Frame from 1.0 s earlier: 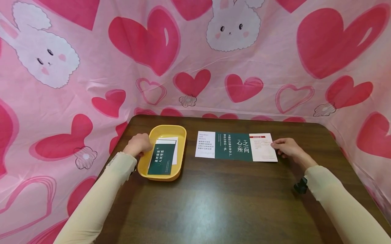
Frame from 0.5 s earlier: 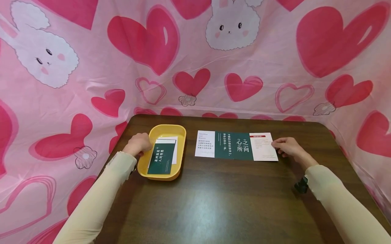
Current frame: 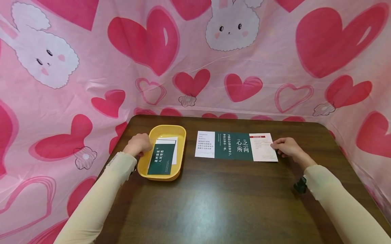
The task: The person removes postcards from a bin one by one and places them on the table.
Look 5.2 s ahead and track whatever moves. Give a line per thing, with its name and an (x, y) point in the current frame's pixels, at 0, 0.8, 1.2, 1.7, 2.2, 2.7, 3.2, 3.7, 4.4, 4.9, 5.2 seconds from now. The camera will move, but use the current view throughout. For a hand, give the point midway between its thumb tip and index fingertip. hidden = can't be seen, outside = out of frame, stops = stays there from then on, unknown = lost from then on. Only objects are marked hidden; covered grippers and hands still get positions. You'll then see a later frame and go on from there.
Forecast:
right hand: (274, 146) (273, 146) (274, 146) (273, 145) (273, 145) (272, 145) (273, 144) (273, 143) (266, 139) (245, 131) (227, 123)

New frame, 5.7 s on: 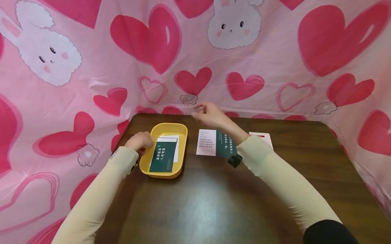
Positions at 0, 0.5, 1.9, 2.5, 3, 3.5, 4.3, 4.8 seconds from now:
dark green postcard with white text: (163, 157) (163, 157) (163, 157) (160, 158) (159, 156) (158, 154) (160, 151) (163, 148)
right hand: (192, 112) (171, 113) (162, 147) (161, 153) (164, 151) (164, 147) (163, 149) (169, 147)

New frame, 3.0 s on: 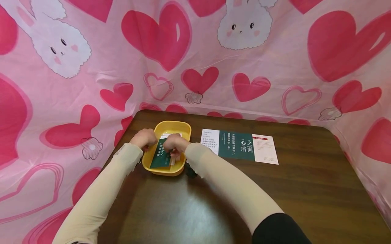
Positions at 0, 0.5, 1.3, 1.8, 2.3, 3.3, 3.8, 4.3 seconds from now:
dark green postcard with white text: (162, 153) (161, 151) (163, 148) (166, 145) (173, 140) (203, 136) (217, 138) (229, 141)
right hand: (167, 148) (168, 144) (167, 146) (173, 145) (180, 141) (212, 136) (227, 139) (240, 143)

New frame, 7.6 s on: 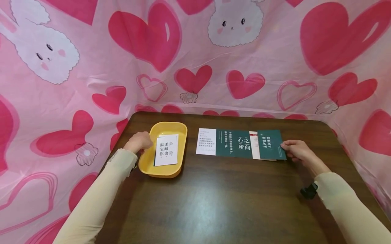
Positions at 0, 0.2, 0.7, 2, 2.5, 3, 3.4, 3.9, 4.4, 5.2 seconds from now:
dark green postcard with white text: (271, 144) (272, 144) (277, 145) hidden hidden hidden (281, 146) stops

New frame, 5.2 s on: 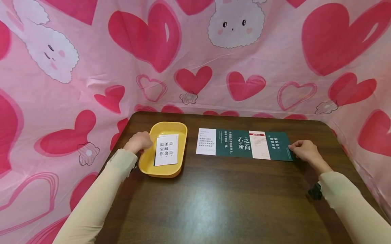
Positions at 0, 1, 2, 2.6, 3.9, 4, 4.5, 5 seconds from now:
right hand: (295, 148) (297, 148) (298, 149) (297, 150) (292, 141) (289, 139) (275, 128) (257, 121)

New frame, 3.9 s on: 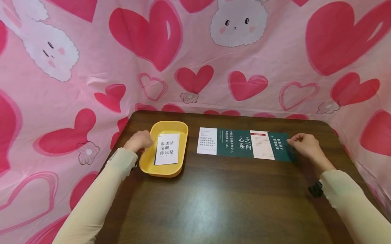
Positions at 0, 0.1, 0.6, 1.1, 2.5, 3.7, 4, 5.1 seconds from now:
right hand: (293, 141) (290, 139) (276, 128) (258, 120) (176, 118) (165, 142) (165, 143) (169, 141)

